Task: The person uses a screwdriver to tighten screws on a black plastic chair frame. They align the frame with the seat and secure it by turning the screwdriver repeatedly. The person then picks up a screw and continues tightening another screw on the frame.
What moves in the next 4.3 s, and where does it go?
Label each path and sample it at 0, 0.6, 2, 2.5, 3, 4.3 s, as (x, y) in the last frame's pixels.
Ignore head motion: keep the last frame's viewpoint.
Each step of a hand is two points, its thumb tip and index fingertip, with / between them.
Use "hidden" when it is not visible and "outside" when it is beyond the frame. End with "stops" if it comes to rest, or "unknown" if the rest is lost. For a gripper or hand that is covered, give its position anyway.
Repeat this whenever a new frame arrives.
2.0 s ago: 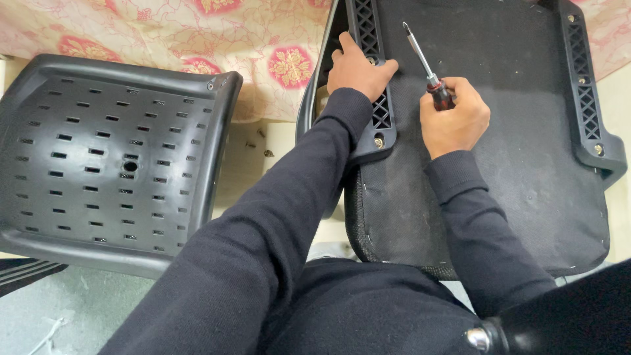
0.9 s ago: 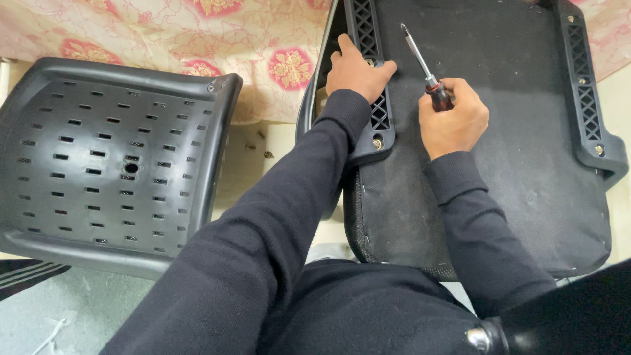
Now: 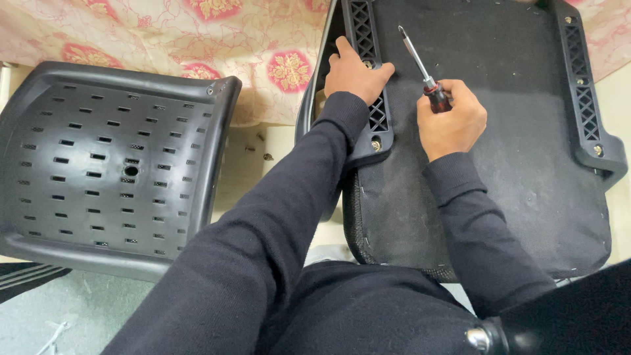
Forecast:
red and black screwdriver: (427, 78) (427, 77) (427, 81) (428, 82) (427, 85) (441, 86)
black plastic armrest frame: (372, 93) (368, 85) (372, 90) (375, 92) (374, 92) (384, 97)
left hand: (388, 68)/(337, 37) (379, 10)/(380, 24) (392, 22)/(357, 44) (388, 19)/(354, 44) (399, 16)/(359, 46) (410, 17)/(363, 53)
right hand: (429, 92)/(437, 90) (428, 92)/(436, 88) (428, 97)/(437, 90) (430, 96)/(439, 91) (429, 99)/(439, 93) (442, 97)/(450, 91)

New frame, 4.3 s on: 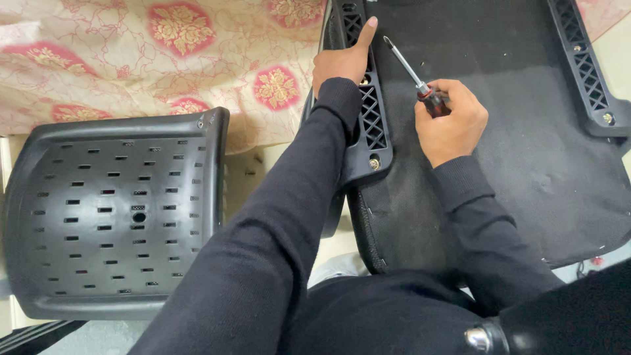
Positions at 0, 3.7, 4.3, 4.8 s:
red and black screwdriver: (420, 85) hidden (354, 0) outside
left hand: (374, 23)/(340, 65) (347, 28)/(316, 60) (345, 29)/(322, 63) (345, 29)/(322, 62)
right hand: (423, 95)/(430, 88) (337, 7)/(347, 5) (329, 3)/outside (331, 5)/outside

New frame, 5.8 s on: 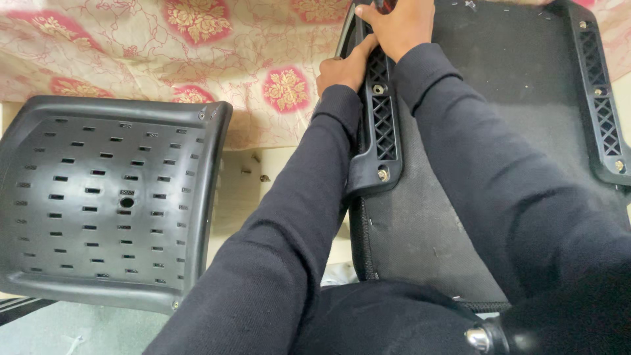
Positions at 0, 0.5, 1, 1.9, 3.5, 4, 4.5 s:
red and black screwdriver: (383, 5) (388, 4) (384, 3) (376, 1) hidden hidden outside
left hand: (376, 39)/(346, 68) (379, 38)/(346, 68) (377, 37)/(344, 65) (375, 35)/(340, 66) (398, 26)/(373, 39) stops
right hand: (361, 11)/(382, 7) (365, 9)/(385, 4) (368, 9)/(380, 3) (363, 12)/outside unknown

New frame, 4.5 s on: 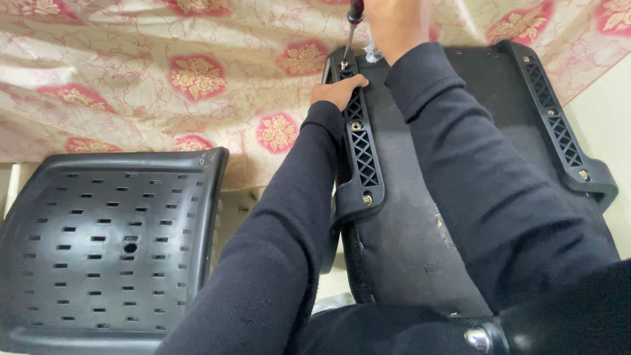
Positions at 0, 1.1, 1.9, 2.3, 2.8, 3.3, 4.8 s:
red and black screwdriver: (355, 15) outside outside outside outside outside (376, 10)
brass-coloured screw: (344, 65) (348, 65) (354, 62) (355, 61) (355, 60) (358, 61) (352, 58)
left hand: (364, 83)/(345, 98) (362, 79)/(333, 91) (365, 77)/(338, 89) (365, 78)/(340, 89) (367, 76)/(341, 89) stops
right hand: outside/(368, 6) outside outside outside outside outside outside

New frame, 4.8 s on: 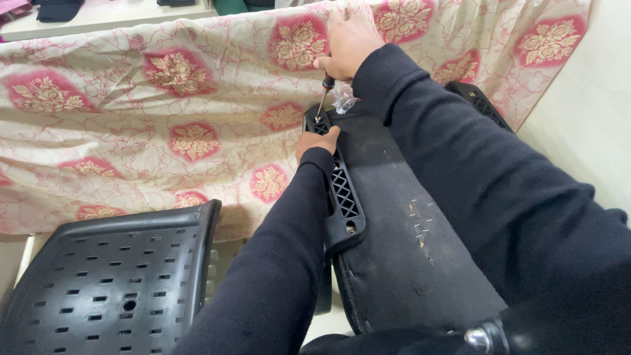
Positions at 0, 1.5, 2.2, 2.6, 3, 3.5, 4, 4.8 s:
red and black screwdriver: (328, 81) (315, 78) (317, 77) (319, 76) (324, 78) stops
right hand: (319, 61)/(338, 31) (297, 55)/(314, 39) (302, 47)/(320, 33) (320, 60)/(314, 46) (315, 41)/(334, 45) (333, 63)/(327, 56) (315, 53)/(332, 55) (315, 51)/(342, 67)

